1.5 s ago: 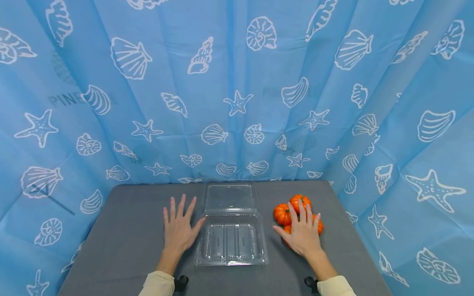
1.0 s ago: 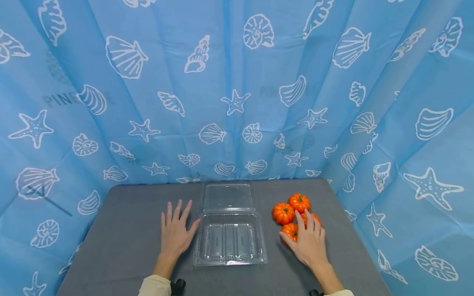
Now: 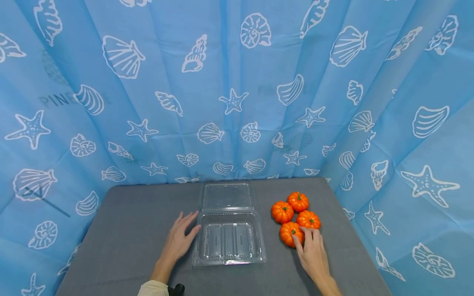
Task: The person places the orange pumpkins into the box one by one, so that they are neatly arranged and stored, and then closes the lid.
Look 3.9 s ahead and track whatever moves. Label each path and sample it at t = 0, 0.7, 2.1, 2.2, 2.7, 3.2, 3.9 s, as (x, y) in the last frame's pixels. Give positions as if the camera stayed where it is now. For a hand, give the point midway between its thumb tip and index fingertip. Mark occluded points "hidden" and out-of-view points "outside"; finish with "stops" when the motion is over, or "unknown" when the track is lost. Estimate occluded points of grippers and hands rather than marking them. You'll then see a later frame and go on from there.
small orange pumpkin: (291, 234) (289, 235) (280, 220) (278, 219) (267, 214) (253, 217) (240, 223)
right hand: (302, 233) (300, 234) (287, 214) (284, 213) (272, 214) (259, 219) (248, 223)

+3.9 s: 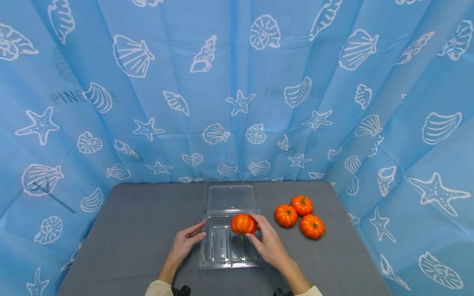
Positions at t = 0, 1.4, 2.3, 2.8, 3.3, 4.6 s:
small orange pumpkin: (244, 224) (220, 245) (218, 250) stops
right hand: (251, 225) (226, 246) (223, 249) (222, 246) (224, 233) (248, 219)

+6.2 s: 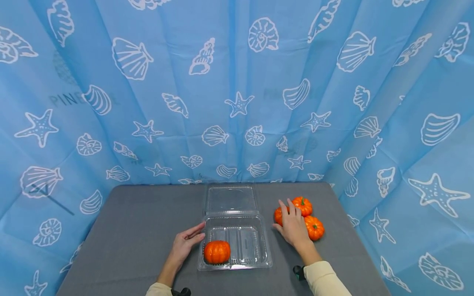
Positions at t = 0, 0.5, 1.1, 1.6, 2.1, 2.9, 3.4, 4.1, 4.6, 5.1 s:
small orange pumpkin: (284, 217) (284, 217) (283, 214) (283, 212) (281, 213) (272, 218) (263, 221) (254, 229) (250, 237) (246, 246)
right hand: (281, 213) (282, 214) (280, 212) (283, 210) (280, 208) (272, 214) (264, 218) (255, 227) (251, 236) (248, 247)

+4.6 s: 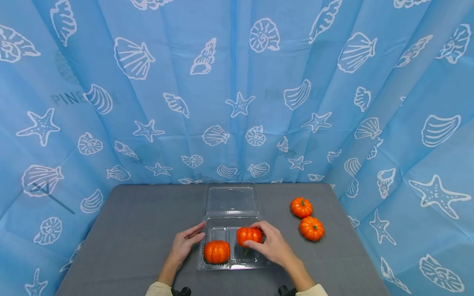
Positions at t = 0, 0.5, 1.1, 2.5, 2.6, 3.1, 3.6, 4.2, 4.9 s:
small orange pumpkin: (250, 238) (246, 246) (245, 248) stops
right hand: (251, 236) (248, 247) (247, 251) (251, 224) (251, 222) (262, 219) (274, 215) (288, 214) (305, 219)

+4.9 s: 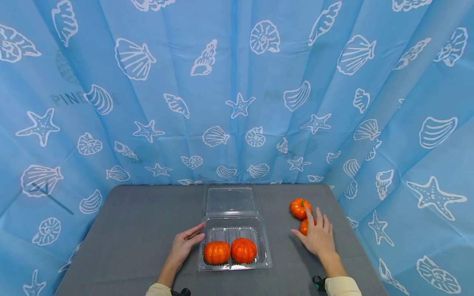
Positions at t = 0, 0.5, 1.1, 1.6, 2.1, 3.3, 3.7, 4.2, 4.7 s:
small orange pumpkin: (310, 229) (310, 229) (311, 226) (309, 225) (301, 220) (277, 213) (268, 213) (256, 217) (250, 222)
right hand: (304, 220) (311, 224) (312, 224) (311, 222) (302, 213) (280, 207) (271, 209) (261, 214) (254, 219)

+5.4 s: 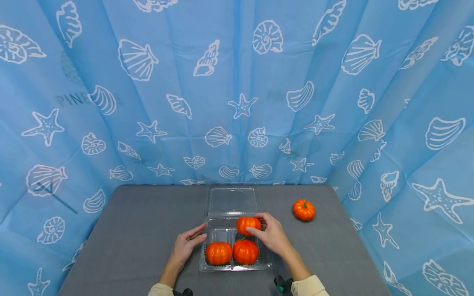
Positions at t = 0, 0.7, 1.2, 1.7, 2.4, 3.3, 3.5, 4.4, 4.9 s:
right hand: (254, 223) (255, 227) (257, 225) (263, 216) (274, 209) (301, 203) (304, 203) (313, 208) (309, 208)

